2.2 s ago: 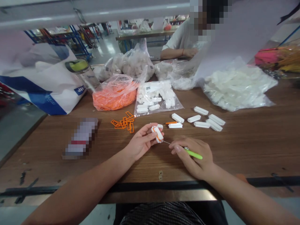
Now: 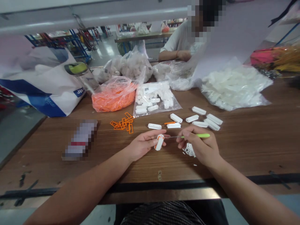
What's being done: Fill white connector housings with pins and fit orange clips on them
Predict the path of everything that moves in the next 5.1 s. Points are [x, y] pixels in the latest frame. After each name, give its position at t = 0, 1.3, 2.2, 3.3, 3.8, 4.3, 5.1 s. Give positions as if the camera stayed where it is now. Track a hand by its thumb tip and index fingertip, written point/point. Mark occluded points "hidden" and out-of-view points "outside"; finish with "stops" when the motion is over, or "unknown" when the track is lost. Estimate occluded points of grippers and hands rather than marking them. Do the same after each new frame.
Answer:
white connector housing with orange clip: [159, 142] [167, 149] [212, 108] [215, 108] stops
green-handled pick tool: [201, 136] [212, 154] stops
white connector housing: [176, 118] [176, 118] [176, 118] [184, 115] [181, 125] [163, 150] [164, 150]
white connector housing: [192, 118] [192, 118] [191, 118] hidden [198, 114] stops
white connector housing: [200, 124] [200, 124] [201, 122] hidden [210, 123] stops
left hand: [160, 141]/[166, 132] [166, 146]/[161, 140] [151, 131]/[155, 126] [151, 131]/[154, 125] [151, 131]/[154, 125] [151, 130]/[154, 126] [161, 158]/[167, 145]
right hand: [182, 131]/[180, 139] [168, 154]/[162, 143] [197, 120]/[194, 119] [186, 117]/[185, 114] [184, 124]/[182, 124] [167, 153]/[163, 150] [167, 153]/[163, 149]

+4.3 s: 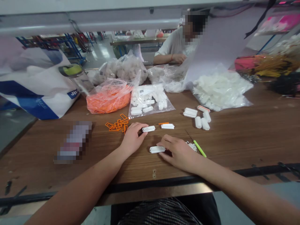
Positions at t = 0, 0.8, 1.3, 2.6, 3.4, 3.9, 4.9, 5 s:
white connector housing: [157, 149] [158, 149] [156, 141] [157, 147] [154, 145] [155, 146] [157, 148] [157, 148]
left hand: [146, 131]/[149, 127] [155, 157]/[161, 145] [155, 145]/[156, 136] [159, 153]/[164, 144] [153, 149]/[158, 144] [154, 149]/[159, 144] [156, 151]/[160, 146] [156, 151]/[160, 146]
right hand: [161, 152]/[157, 150] [161, 152]/[158, 149] [164, 146]/[159, 142] [159, 150]/[160, 149] [187, 134]/[186, 138] [191, 140]/[191, 144] [188, 138]/[190, 145] [188, 139]/[188, 143]

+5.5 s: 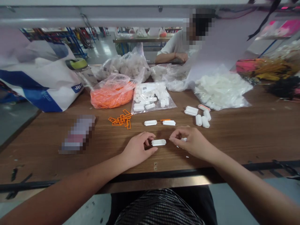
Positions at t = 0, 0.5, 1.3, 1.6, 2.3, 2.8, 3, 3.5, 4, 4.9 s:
right hand: [172, 137]/[174, 142] [157, 140]/[158, 143] [191, 136]/[190, 141] [192, 137]/[192, 142] [190, 133]/[188, 137] [192, 130]/[192, 134] [189, 132]/[187, 135] [189, 133]/[188, 137] [168, 138]/[168, 141] [158, 143]/[160, 147]

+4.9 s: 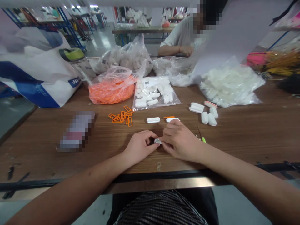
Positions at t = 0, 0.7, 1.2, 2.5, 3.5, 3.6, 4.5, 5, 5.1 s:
right hand: [162, 142]/[163, 145] [180, 130]/[178, 135] [199, 131]/[199, 136] [163, 138]/[165, 142] [165, 139]/[162, 141] [164, 140]/[163, 143] unknown

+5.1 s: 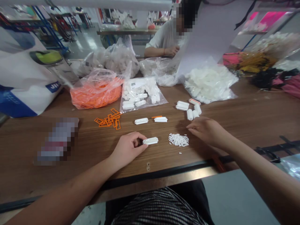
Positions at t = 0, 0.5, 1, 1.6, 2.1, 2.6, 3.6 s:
green-handled pick tool: hidden hidden [194, 129] [197, 132] [200, 134] stops
right hand: [191, 129]/[188, 132] [188, 132]/[189, 137] [186, 128]/[186, 133] [186, 131]/[186, 135] [156, 140]/[158, 143] [151, 140]/[152, 144] [190, 133]/[191, 138]

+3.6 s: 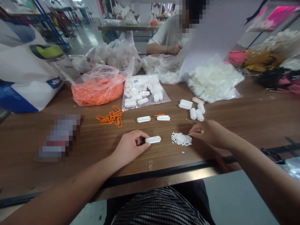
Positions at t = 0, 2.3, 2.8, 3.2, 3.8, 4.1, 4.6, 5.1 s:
right hand: [193, 132]/[194, 138] [193, 132]/[193, 136] [194, 133]/[191, 136] [194, 133]/[194, 137] [193, 133]/[193, 136] [193, 132]/[193, 137] [193, 132]/[193, 136] [167, 139]/[168, 142]

